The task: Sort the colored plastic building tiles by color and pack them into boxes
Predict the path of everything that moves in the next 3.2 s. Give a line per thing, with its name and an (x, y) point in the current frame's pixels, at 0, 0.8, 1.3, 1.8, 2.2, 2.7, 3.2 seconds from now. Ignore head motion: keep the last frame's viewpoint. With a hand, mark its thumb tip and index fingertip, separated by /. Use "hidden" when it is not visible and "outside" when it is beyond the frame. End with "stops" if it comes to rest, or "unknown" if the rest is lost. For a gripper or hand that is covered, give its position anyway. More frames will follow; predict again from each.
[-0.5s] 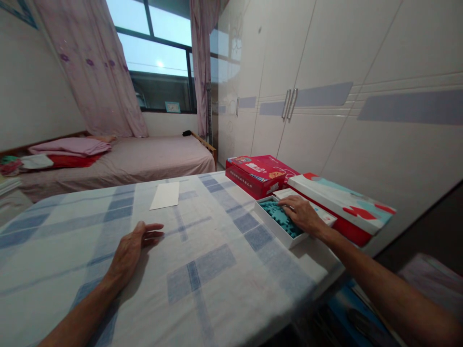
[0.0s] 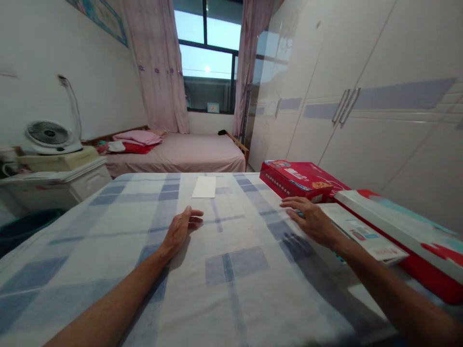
white printed card lid: (205, 186) (205, 186) (207, 180) (227, 179) (247, 178) (328, 226) (327, 225)
left hand: (193, 206)/(203, 215) (187, 204)/(201, 212) (184, 203)/(199, 211) (184, 203)/(199, 211) (190, 205)/(201, 213) stops
right hand: (287, 210)/(280, 207) (199, 196)/(213, 187) (195, 192)/(209, 185) unknown

